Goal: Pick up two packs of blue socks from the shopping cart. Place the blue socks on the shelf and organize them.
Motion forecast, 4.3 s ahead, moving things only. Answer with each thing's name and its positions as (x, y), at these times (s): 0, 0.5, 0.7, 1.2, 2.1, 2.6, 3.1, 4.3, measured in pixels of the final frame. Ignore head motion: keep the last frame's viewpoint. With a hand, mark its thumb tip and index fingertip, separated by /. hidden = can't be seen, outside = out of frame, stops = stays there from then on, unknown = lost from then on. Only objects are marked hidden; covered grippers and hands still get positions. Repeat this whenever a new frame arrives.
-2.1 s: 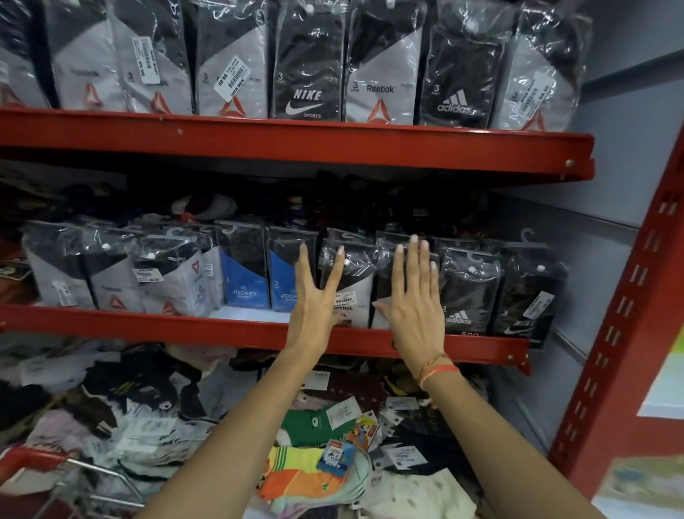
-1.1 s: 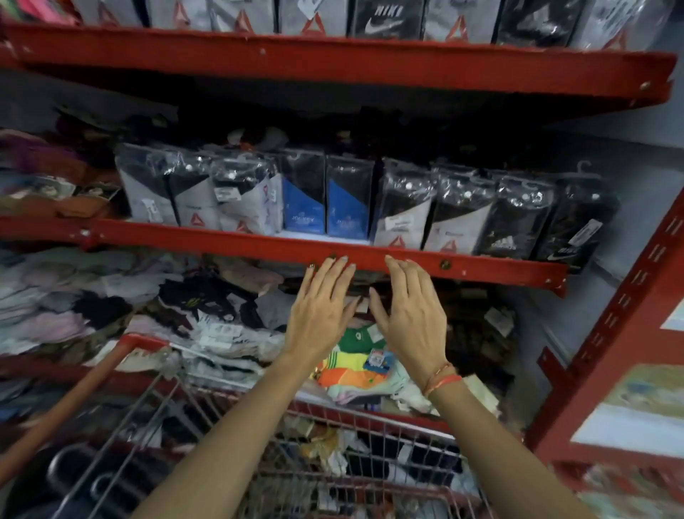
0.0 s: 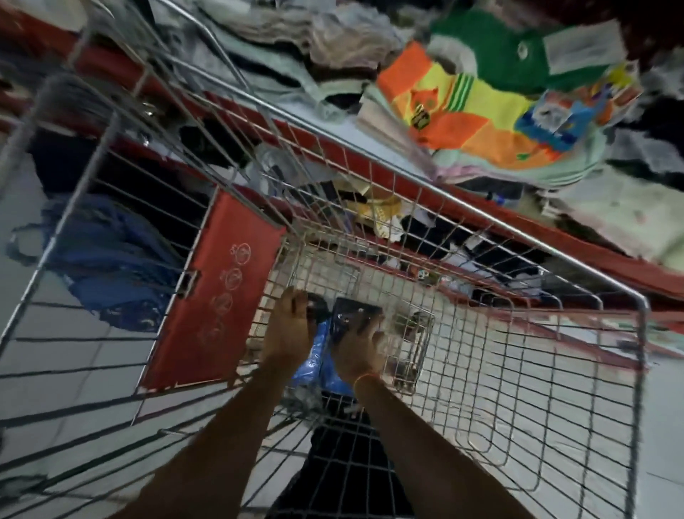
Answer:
blue Jockey sock pack: (309, 341) (305, 337) (310, 337) (328, 334) hidden hidden hidden hidden
blue Jockey sock pack: (348, 344) (377, 335) (379, 336) (403, 340) hidden hidden hidden hidden
left hand: (315, 309)/(308, 296) (338, 344)/(302, 296) (339, 347)/(305, 296) (354, 345)/(320, 292) (458, 131)/outside unknown
right hand: (334, 341)/(361, 314) (372, 347)/(379, 307) (364, 345)/(380, 305) (381, 346)/(397, 299) (464, 201)/outside unknown

